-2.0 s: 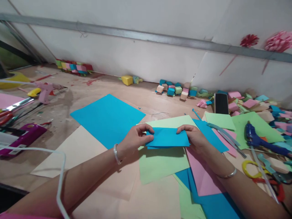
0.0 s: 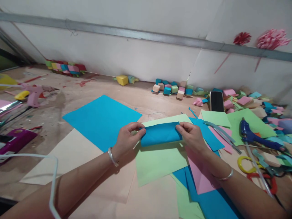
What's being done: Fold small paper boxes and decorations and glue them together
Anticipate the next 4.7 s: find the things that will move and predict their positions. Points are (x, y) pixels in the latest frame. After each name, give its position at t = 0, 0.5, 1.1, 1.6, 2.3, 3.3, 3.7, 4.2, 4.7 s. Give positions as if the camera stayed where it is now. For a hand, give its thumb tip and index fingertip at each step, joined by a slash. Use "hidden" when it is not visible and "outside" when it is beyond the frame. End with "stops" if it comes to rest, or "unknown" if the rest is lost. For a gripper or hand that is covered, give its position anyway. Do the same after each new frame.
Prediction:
small blue paper square: (161, 134) (161, 134) (161, 140) (161, 140) (162, 140) stops
left hand: (146, 130)/(145, 132) (145, 129)/(146, 130) (147, 135)/(149, 135) (148, 136)/(149, 139) (166, 134)/(166, 134) (165, 152)/(168, 133) (165, 151)/(168, 132) (151, 154)/(166, 135) (150, 154)/(167, 137)
right hand: (177, 126)/(182, 134) (177, 126)/(178, 131) (175, 130)/(177, 136) (174, 131)/(176, 136) (174, 130)/(173, 126) (180, 149)/(178, 152) (182, 146)/(178, 147) (178, 152)/(169, 150) (187, 151)/(185, 156)

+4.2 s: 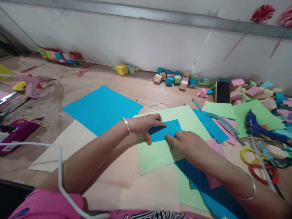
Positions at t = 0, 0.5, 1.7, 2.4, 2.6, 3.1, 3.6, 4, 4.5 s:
small blue paper square: (165, 131) (165, 131) (163, 132) (162, 137) (162, 142) (159, 132) (161, 136) (161, 131) (163, 132)
left hand: (152, 144)/(167, 127) (151, 145)/(168, 129) (161, 115)/(160, 119) (161, 109)/(163, 111) (160, 113)/(165, 112) (157, 118)/(160, 109) (151, 125)/(151, 117) (151, 130)/(154, 126) (164, 129)/(153, 129)
right hand: (180, 144)/(171, 141) (189, 142)/(187, 147) (176, 123)/(174, 123) (187, 138)/(181, 142) (185, 145)/(178, 147) (175, 132)/(166, 131) (176, 144)/(163, 141) (171, 134)/(175, 137) (173, 125)/(175, 128)

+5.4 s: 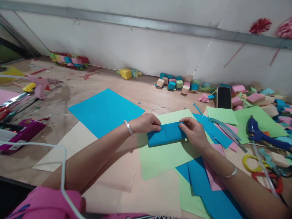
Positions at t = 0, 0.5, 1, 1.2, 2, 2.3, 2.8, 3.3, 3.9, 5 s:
left hand: (163, 130)/(157, 134) (161, 129)/(158, 131) (158, 128)/(160, 128) (158, 127)/(158, 127) (153, 129)/(155, 131) (157, 130)/(168, 133) (169, 128)/(164, 128) (172, 141)/(165, 129) (160, 151)/(167, 128) (158, 149)/(171, 129)
right hand: (180, 124)/(179, 122) (181, 123)/(183, 125) (183, 122)/(184, 125) (182, 122)/(184, 125) (178, 126)/(182, 127) (178, 126)/(181, 127) (178, 126)/(181, 127) (179, 126)/(181, 127) (178, 126)/(181, 127) (181, 165)/(172, 142)

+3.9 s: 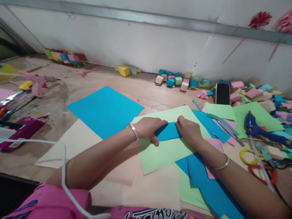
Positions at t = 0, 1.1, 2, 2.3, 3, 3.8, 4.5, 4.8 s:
right hand: (177, 122)/(180, 123) (180, 159)/(171, 138) (190, 146)/(186, 137) (185, 156)/(174, 135) (191, 139)/(186, 131) (184, 145)/(173, 132) (178, 137)/(172, 134) (177, 145)/(175, 147)

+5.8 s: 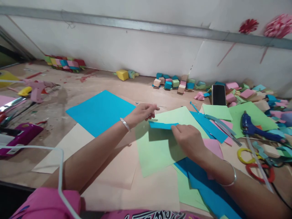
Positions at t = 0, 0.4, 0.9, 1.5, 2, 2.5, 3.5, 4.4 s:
small blue paper square: (163, 126) (169, 116) (166, 119) (165, 122) (166, 124) (165, 123) (164, 127) (164, 126)
left hand: (159, 105)/(160, 111) (157, 101)/(158, 104) (170, 127)/(170, 114) (159, 127)/(165, 114) (154, 123)/(158, 121) (160, 143)/(157, 136) (159, 145)/(153, 146) (161, 140)/(154, 145)
right hand: (179, 132)/(174, 133) (179, 122)/(176, 116) (171, 129)/(170, 122) (170, 137)/(166, 138) (173, 137)/(170, 140) (170, 131)/(173, 133) stops

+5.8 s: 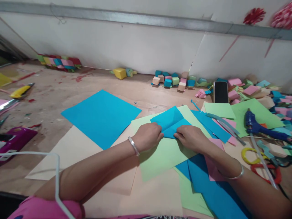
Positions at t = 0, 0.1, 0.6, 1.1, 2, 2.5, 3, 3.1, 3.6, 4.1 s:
left hand: (163, 134)/(156, 138) (163, 133)/(157, 136) (163, 131)/(157, 136) (163, 132)/(157, 135) (164, 134)/(158, 136) (163, 133)/(162, 131) (164, 133)/(169, 131) (165, 133)/(169, 131) (165, 134)/(170, 132) (170, 134)/(169, 133)
right hand: (176, 133)/(181, 139) (176, 133)/(181, 139) (175, 133)/(181, 139) (175, 133)/(181, 139) (176, 134)/(181, 139) (176, 134)/(184, 138) (183, 139)/(188, 141) (187, 139)/(190, 142) (179, 139)/(166, 139) (186, 142)/(192, 148)

